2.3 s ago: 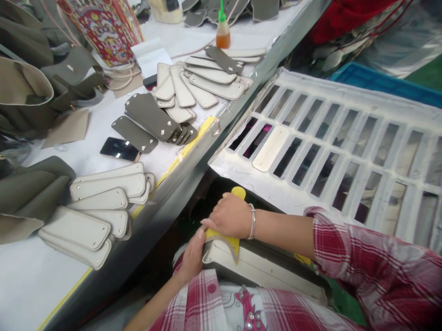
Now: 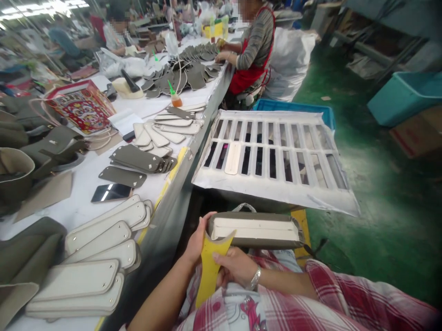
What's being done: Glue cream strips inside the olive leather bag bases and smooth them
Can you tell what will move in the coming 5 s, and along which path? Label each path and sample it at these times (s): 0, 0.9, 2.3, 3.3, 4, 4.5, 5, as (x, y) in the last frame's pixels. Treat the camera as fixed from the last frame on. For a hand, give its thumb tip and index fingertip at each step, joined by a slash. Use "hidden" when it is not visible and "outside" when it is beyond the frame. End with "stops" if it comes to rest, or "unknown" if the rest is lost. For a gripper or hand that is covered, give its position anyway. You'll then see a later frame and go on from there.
yellow plastic scraper: (211, 264) (217, 261) (216, 257) (299, 222) (291, 221) stops
olive leather bag body: (256, 230) (259, 229) (263, 234) (246, 237) (248, 234) (245, 232) (242, 234)
left hand: (202, 217)/(215, 214) (212, 216)/(220, 214) (226, 200)/(225, 200) (298, 260)/(295, 225) (299, 254)/(295, 221) stops
right hand: (212, 255)/(213, 267) (223, 249)/(223, 264) (230, 257)/(230, 272) (340, 238)/(338, 238) (325, 226)/(326, 221) (322, 224)/(321, 220) (316, 225)/(317, 222)

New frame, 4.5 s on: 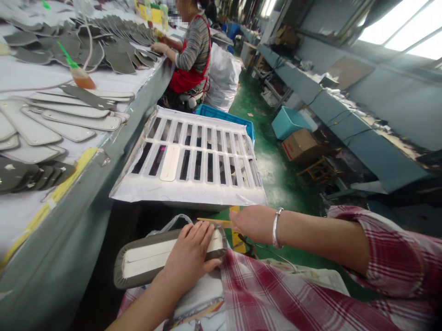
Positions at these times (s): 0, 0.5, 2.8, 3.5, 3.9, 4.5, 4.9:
yellow plastic scraper: (224, 222) (225, 221) (226, 190) (233, 194) stops
olive leather bag body: (168, 255) (164, 257) (175, 264) hidden hidden hidden hidden
olive leather base panel: (12, 175) hidden outside (168, 255) (167, 256) (189, 247) (187, 246)
right hand: (237, 227)/(237, 222) (232, 230)/(234, 225) (232, 204)/(223, 198) (233, 238)/(235, 247) (226, 231)/(230, 239) (219, 231)/(224, 239) (218, 230)/(225, 239)

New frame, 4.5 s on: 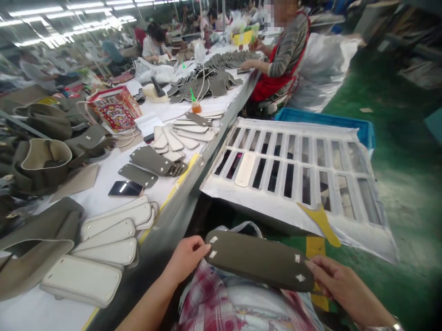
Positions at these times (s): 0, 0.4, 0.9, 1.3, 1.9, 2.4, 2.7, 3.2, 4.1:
left hand: (209, 244)/(202, 255) (208, 242)/(202, 253) (234, 252)/(230, 237) (304, 294)/(306, 256) (303, 289)/(308, 256) (308, 291)/(309, 257) (307, 292)/(308, 257) (312, 303)/(310, 273) (208, 243)/(201, 251)
right hand: (304, 262)/(308, 274) (302, 259)/(310, 274) (311, 266)/(319, 276) (314, 268)/(318, 276) (317, 270)/(322, 277) (316, 271)/(321, 278) (316, 270)/(321, 280) (310, 267)/(320, 277) (220, 268)/(221, 233)

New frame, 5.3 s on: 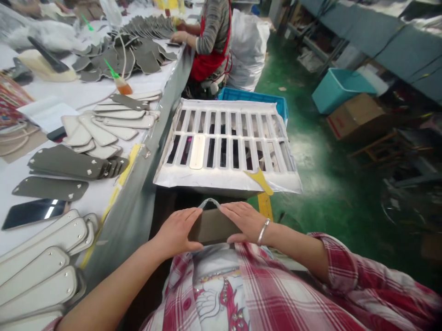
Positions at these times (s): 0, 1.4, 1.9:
olive leather bag body: (215, 241) (210, 234) (212, 237)
left hand: (200, 246)/(204, 211) (207, 209)/(204, 208) (207, 218)/(202, 212)
right hand: (228, 243)/(220, 209) (210, 207)/(218, 207) (223, 211)/(230, 208)

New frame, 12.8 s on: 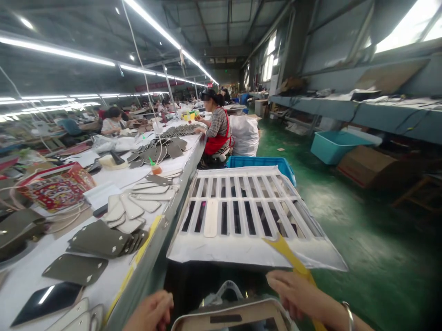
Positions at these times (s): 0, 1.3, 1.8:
left hand: (176, 279)/(178, 291) (212, 216)/(211, 221) (208, 209)/(208, 211)
right hand: (267, 280)/(265, 286) (245, 257)/(233, 249) unknown

